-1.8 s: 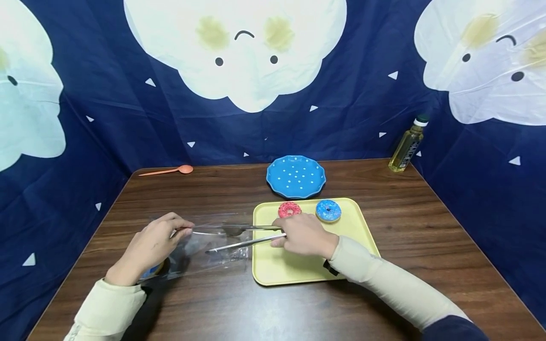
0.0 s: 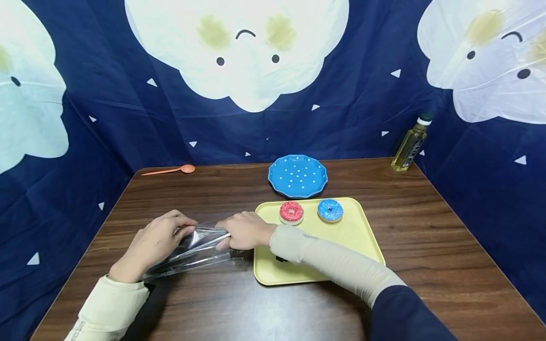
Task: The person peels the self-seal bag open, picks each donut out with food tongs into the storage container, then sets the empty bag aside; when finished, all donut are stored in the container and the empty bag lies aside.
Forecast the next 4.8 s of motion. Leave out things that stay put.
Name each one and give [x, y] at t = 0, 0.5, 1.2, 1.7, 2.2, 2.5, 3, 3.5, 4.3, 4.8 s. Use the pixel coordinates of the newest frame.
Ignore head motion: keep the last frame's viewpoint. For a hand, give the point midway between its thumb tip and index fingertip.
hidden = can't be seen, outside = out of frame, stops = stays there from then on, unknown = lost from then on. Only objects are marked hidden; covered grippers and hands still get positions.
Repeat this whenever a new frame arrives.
metal food tongs: [195, 243] [218, 238] [234, 237] [232, 238] [260, 234] [274, 234] [295, 236] [314, 241] [327, 249] [327, 248]
blue sprinkled donut: [166, 259] [180, 250] [198, 249] [202, 250] [229, 242] [242, 240] [264, 239] [281, 243] [293, 251] [292, 254]
right hand: [207, 239] [234, 234] [250, 238] [246, 237] [279, 240] [290, 239] [313, 242] [330, 248] [344, 256] [344, 253]

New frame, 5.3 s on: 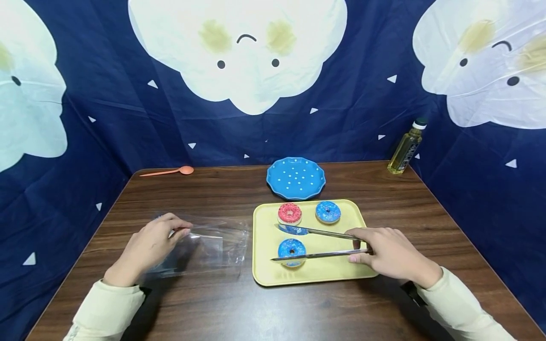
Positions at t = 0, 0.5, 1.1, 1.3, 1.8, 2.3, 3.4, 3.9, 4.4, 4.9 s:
metal food tongs: [319, 243] [293, 235] [261, 232] [250, 231] [243, 234] [221, 230] [209, 228] [216, 227] [244, 226] [239, 228]
right hand: [338, 249] [312, 239] [275, 233] [267, 235] [258, 235] [238, 234] [221, 233] [229, 228] [260, 229] [258, 232]

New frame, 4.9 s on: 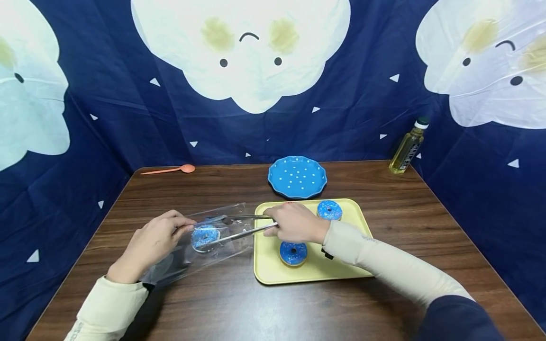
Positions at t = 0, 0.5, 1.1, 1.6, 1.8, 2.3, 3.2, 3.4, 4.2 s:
metal food tongs: [241, 226] [236, 230] [269, 224] [292, 226] [303, 226] [332, 228] [366, 245] [368, 247] [382, 247]
blue sprinkled donut: [205, 238] [206, 238] [236, 230] [258, 227] [268, 226] [292, 224] [326, 240] [327, 241] [334, 244]
right hand: [260, 231] [254, 234] [285, 225] [311, 230] [322, 230] [349, 240] [384, 255] [387, 256] [403, 257]

